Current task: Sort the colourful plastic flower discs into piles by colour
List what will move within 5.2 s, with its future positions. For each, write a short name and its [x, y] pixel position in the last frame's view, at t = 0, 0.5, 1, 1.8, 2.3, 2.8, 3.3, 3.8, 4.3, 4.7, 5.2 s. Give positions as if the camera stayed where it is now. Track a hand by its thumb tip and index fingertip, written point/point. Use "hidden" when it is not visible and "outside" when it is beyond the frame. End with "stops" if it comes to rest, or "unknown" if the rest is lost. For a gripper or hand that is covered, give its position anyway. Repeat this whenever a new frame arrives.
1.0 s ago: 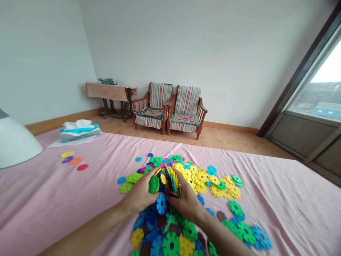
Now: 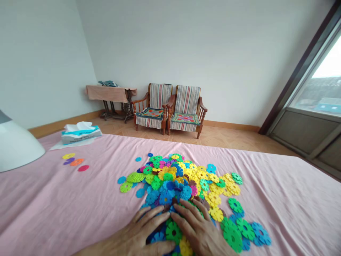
pile of colourful plastic flower discs: [178, 199] [182, 199] [183, 197] [180, 198] [185, 196] [182, 196] [186, 196] [187, 197] [180, 201] [177, 204] [180, 202]
right hand: [183, 238]/[170, 218] [203, 206]/[198, 198] [204, 205]/[202, 188] [201, 211]/[197, 198] [203, 207]/[203, 190] [203, 208]/[201, 191] [209, 201]/[211, 186] [209, 200]/[210, 185] [208, 203]/[211, 184] [183, 200]/[186, 174] [176, 227]/[168, 212]

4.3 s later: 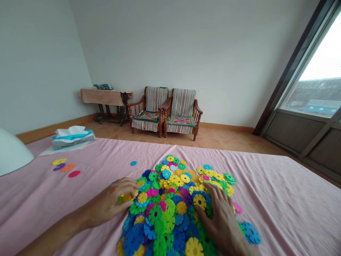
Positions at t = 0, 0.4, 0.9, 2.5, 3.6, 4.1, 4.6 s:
pile of colourful plastic flower discs: [173, 205] [170, 208] [172, 205] [171, 210] [166, 205] [174, 208] [168, 207]
left hand: [134, 201]/[135, 200] [120, 232]/[127, 186] outside/[157, 211] outside [135, 248]/[151, 218] [162, 190]/[162, 159] [153, 182]/[163, 177]
right hand: [200, 205]/[203, 186] [176, 203]/[179, 177] [167, 231]/[160, 216] [224, 222]/[213, 197] [172, 246]/[157, 224] [210, 173]/[215, 165] [174, 196]/[169, 175]

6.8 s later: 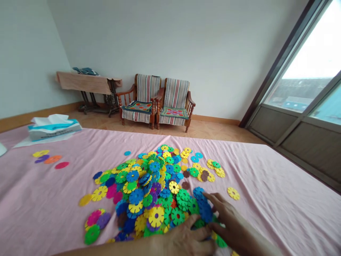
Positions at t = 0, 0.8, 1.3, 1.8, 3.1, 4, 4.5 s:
pile of colourful plastic flower discs: [156, 196] [144, 193] [145, 191] [139, 190] [135, 188] stops
green flower disc: hidden [233, 243] [228, 232] [223, 223] hidden hidden hidden
left hand: outside outside/[154, 253] [129, 193]/[142, 186] outside/[182, 249] unknown
right hand: [215, 223]/[203, 196] outside/[224, 242] unknown

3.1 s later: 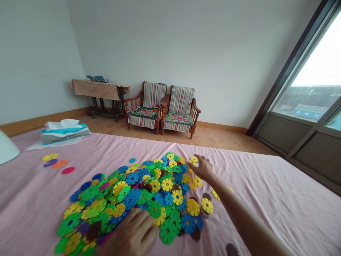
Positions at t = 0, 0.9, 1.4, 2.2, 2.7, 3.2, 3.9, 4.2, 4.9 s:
yellow flower disc: [215, 193] [215, 193] [215, 193] [215, 193] [215, 193] [215, 193] [218, 193] [215, 194] [175, 202]
light blue flower disc: hidden hidden [207, 173] [185, 206] stops
right hand: [188, 163]/[193, 156] [194, 167]/[194, 158] [204, 175]/[205, 172] [210, 162]/[214, 158] [232, 166]/[236, 163] [247, 173]/[259, 173] [217, 200]/[216, 188] [215, 201]/[215, 193] outside/[245, 253]

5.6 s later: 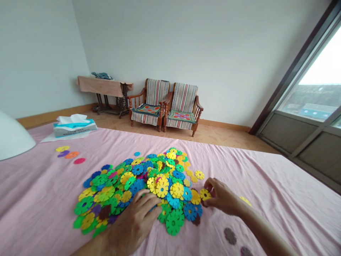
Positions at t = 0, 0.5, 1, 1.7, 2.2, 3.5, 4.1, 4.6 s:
pile of colourful plastic flower discs: [143, 188] [143, 188] [140, 190] [137, 187] [134, 186] [130, 191] stops
brown flower disc: [230, 236] [230, 236] [230, 236] [230, 236] [230, 236] [229, 234] [245, 247] [195, 203]
brown flower disc: [246, 252] [246, 252] [246, 252] [246, 252] [246, 252] [246, 252] [248, 253] [197, 203]
left hand: [155, 213]/[167, 213] [154, 214]/[166, 214] [179, 234]/[185, 231] [200, 216]/[196, 205] [178, 203]/[178, 197] [160, 239]/[166, 232] [168, 241]/[171, 233] [169, 228]/[172, 228]
right hand: [206, 203]/[206, 191] [207, 207]/[205, 196] [209, 208]/[203, 198] [230, 189]/[227, 185] [248, 205]/[246, 200] [239, 241]/[227, 226] outside/[249, 252] [198, 210]/[202, 204]

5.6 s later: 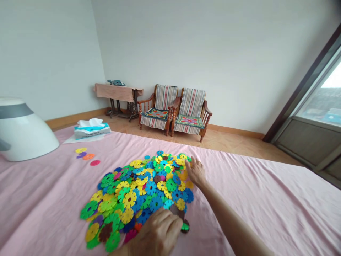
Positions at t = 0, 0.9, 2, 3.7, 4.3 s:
pile of colourful plastic flower discs: [140, 196] [143, 195] [148, 193] [145, 198] [152, 195]
left hand: [177, 230]/[184, 231] [150, 200]/[155, 177] [173, 153]/[171, 146] [95, 220]/[118, 179] [156, 185]/[163, 163]
right hand: [184, 162]/[186, 157] [160, 196]/[167, 174] [188, 183]/[184, 178] [186, 184]/[183, 184] [186, 184]/[184, 184]

